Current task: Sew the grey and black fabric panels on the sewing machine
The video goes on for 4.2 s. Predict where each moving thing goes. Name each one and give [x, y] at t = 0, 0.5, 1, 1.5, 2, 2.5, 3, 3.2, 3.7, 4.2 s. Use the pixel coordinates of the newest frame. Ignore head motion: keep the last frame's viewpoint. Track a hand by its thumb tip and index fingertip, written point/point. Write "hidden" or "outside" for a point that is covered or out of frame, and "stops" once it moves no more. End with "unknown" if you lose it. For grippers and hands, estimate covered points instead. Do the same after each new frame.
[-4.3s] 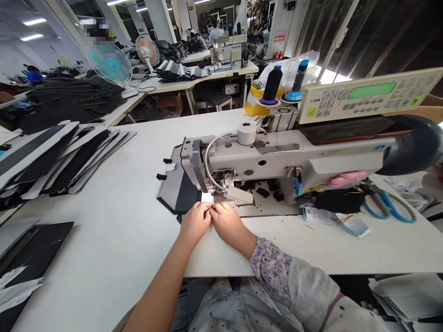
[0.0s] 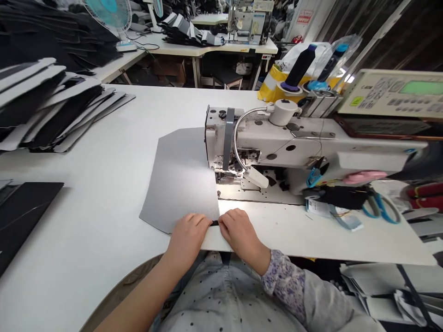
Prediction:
grey fabric panel with angled corners: [182, 180] [185, 155] [187, 152] [186, 149] [181, 149] [146, 202] [146, 205] [146, 205] [153, 210] [172, 213]
left hand: [204, 227]/[210, 226] [205, 189]/[211, 188] [206, 181]/[211, 181] [208, 178]/[213, 178] [185, 178]/[184, 179] [207, 194]/[214, 186] [209, 191]/[217, 182] [210, 191]/[217, 181] [211, 191]/[217, 181] [20, 237]/outside
right hand: [222, 223]/[221, 225] [220, 193]/[217, 189] [220, 187]/[217, 180] [219, 187]/[218, 178] [220, 185]/[219, 184] [213, 197]/[219, 203] [217, 193]/[221, 201] [217, 193]/[222, 200] [216, 192]/[222, 200] [215, 200]/[225, 206]

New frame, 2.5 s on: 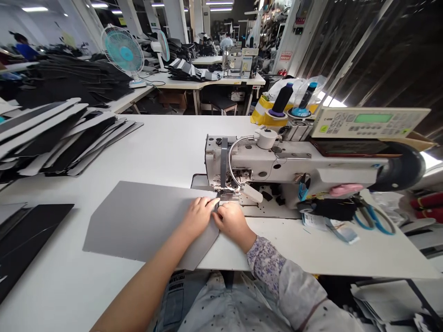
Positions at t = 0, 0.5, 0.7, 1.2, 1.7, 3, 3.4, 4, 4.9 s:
grey fabric panel with angled corners: [151, 221] [151, 221] [152, 222] [155, 228] [169, 236] [147, 246] [149, 246] [164, 245] [153, 236]
long black fabric panel: hidden hidden hidden outside outside [141, 222] [141, 220] [163, 219] [153, 209]
left hand: [209, 211]/[215, 203] [210, 208]/[218, 199] [211, 208]/[218, 198] [213, 207]/[218, 197] [31, 259]/[8, 256] [196, 222]/[210, 210] [216, 229]/[216, 205] [98, 218]/[96, 222] [210, 208]/[210, 195]
right hand: [215, 213]/[221, 220] [218, 210]/[222, 218] [218, 209]/[223, 217] [218, 209]/[223, 216] [217, 216]/[227, 223] [220, 207]/[223, 214] [214, 218]/[221, 225] [188, 266]/[179, 260] [225, 203]/[219, 200]

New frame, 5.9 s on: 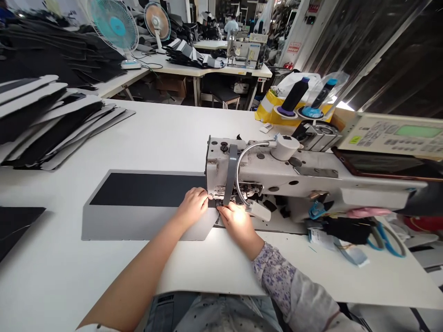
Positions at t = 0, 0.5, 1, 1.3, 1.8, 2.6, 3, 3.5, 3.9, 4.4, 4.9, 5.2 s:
grey fabric panel with angled corners: [151, 214] [153, 208] [139, 258] [136, 262] [138, 261] [149, 226] [150, 227] [187, 280] [191, 262] [189, 250] stops
long black fabric panel: [154, 190] [156, 187] [135, 229] [133, 233] [134, 232] [146, 203] [145, 204] [153, 261] [158, 244] [162, 233] [160, 239] [159, 237]
small black loop tab: hidden hidden hidden hidden hidden hidden hidden hidden [266, 214] [246, 216] [218, 210] [221, 205]
left hand: [205, 199]/[209, 200] [205, 210]/[209, 202] [204, 217]/[205, 214] [211, 215]/[217, 205] [211, 223]/[221, 213] [203, 201]/[213, 202] [202, 198]/[206, 196] [203, 224]/[212, 213] [207, 212]/[211, 205] [217, 216]/[218, 206] [210, 213]/[214, 210] [212, 214]/[217, 207]
right hand: [221, 211]/[217, 208] [222, 210]/[217, 204] [218, 208]/[221, 209] [216, 215]/[215, 212] [216, 227]/[212, 221] [265, 204]/[260, 199] [264, 209]/[261, 204] [267, 214]/[261, 208] [266, 212]/[259, 206] [242, 215]/[237, 209] [225, 215]/[218, 214] [228, 211]/[219, 205]

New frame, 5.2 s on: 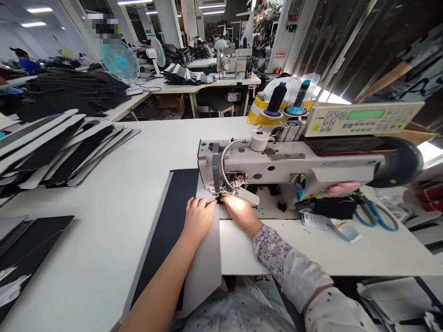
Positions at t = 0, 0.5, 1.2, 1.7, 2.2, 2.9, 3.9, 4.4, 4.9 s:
grey fabric panel with angled corners: [192, 242] [190, 234] [197, 226] [199, 223] [195, 227] [191, 221] [197, 209] [196, 206] [190, 205]
long black fabric panel: [168, 231] [169, 221] [175, 207] [175, 204] [175, 213] [173, 212] [178, 203] [177, 203] [174, 203]
small black loop tab: hidden hidden hidden hidden hidden hidden [235, 210] [222, 214] [217, 199]
small white printed label: hidden hidden hidden [312, 217] [225, 207] [216, 201] [212, 199] [211, 199] hidden
left hand: [212, 208]/[216, 202] [211, 203]/[214, 200] [212, 212]/[213, 202] [212, 213]/[212, 203] [221, 205]/[219, 209] [213, 201]/[213, 201] [228, 220]/[228, 213] [216, 217]/[218, 220] [212, 207]/[216, 205]
right hand: [226, 204]/[218, 200] [227, 195]/[221, 194] [277, 216]/[272, 212] [316, 218]/[311, 221] [230, 211]/[232, 216] [221, 212]/[217, 207] [240, 213]/[239, 202] [220, 219]/[221, 212] [223, 205]/[218, 205]

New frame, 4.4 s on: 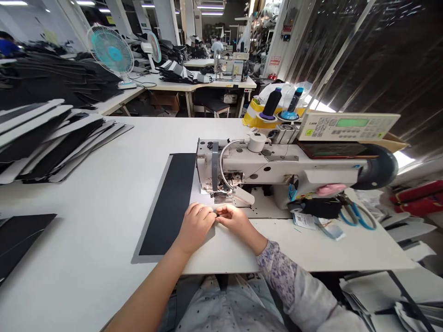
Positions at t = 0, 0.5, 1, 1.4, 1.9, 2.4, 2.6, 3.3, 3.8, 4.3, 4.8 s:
grey fabric panel with angled corners: [191, 205] [185, 204] [186, 202] [188, 195] [190, 186] [190, 182] [189, 184] [165, 206] [164, 205] [170, 199] [170, 194]
long black fabric panel: [172, 201] [168, 201] [170, 199] [173, 189] [177, 178] [178, 175] [175, 179] [154, 217] [153, 214] [158, 210] [159, 203]
small black loop tab: [217, 213] [213, 198] [213, 196] hidden hidden hidden hidden [189, 186] [190, 185] [192, 183] [192, 178]
small white printed label: [207, 198] hidden hidden hidden hidden hidden hidden [178, 185] [179, 184] [183, 182] [182, 177]
left hand: [211, 216]/[213, 219] [207, 206]/[211, 204] [204, 205]/[210, 202] [203, 203]/[206, 204] [203, 201]/[205, 199] [203, 197]/[204, 196] [201, 197]/[204, 195] [207, 212]/[213, 210] [207, 208]/[212, 206] [210, 228]/[214, 216] [204, 218]/[214, 213]
right hand: [215, 219]/[216, 211] [218, 204]/[213, 204] [220, 202]/[213, 199] [212, 223]/[210, 220] [213, 211]/[211, 204] [213, 209]/[211, 199] [212, 209]/[210, 200] [215, 215]/[217, 219] [212, 218]/[214, 225] [220, 221]/[222, 227] [213, 221]/[213, 219]

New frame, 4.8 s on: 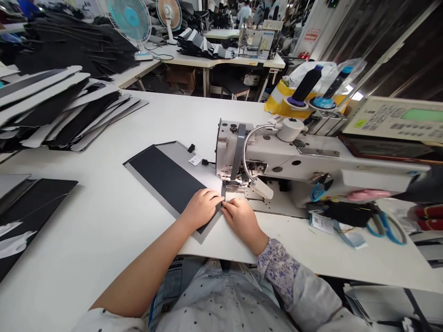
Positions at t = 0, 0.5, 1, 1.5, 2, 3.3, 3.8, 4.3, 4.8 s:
grey fabric panel with angled corners: [181, 175] [184, 163] [181, 162] [154, 192] [156, 191] hidden hidden [199, 223] [151, 250]
long black fabric panel: [170, 183] [175, 168] [172, 167] [152, 204] [153, 202] hidden hidden [208, 217] [200, 233]
small black loop tab: [191, 148] [194, 136] [191, 136] [154, 163] [155, 161] hidden hidden hidden [119, 251]
small black loop tab: [205, 162] [206, 150] [205, 149] [182, 166] [181, 163] hidden hidden [172, 217] [152, 212]
small white printed label: [195, 160] [197, 148] [195, 147] [170, 169] [170, 167] hidden hidden [168, 233] [146, 228]
light grey strip with black edge: hidden hidden hidden hidden hidden hidden [429, 299] outside [170, 222]
left hand: [214, 204]/[224, 200] [212, 185]/[218, 184] [213, 180]/[215, 180] [217, 191]/[222, 187] [218, 192]/[225, 189] unknown
right hand: [223, 208]/[222, 206] [224, 194]/[223, 189] [225, 191]/[226, 187] [227, 191]/[226, 193] [221, 199]/[222, 195] [324, 234]/[324, 222] [390, 299]/[383, 304] outside [199, 269]/[195, 261]

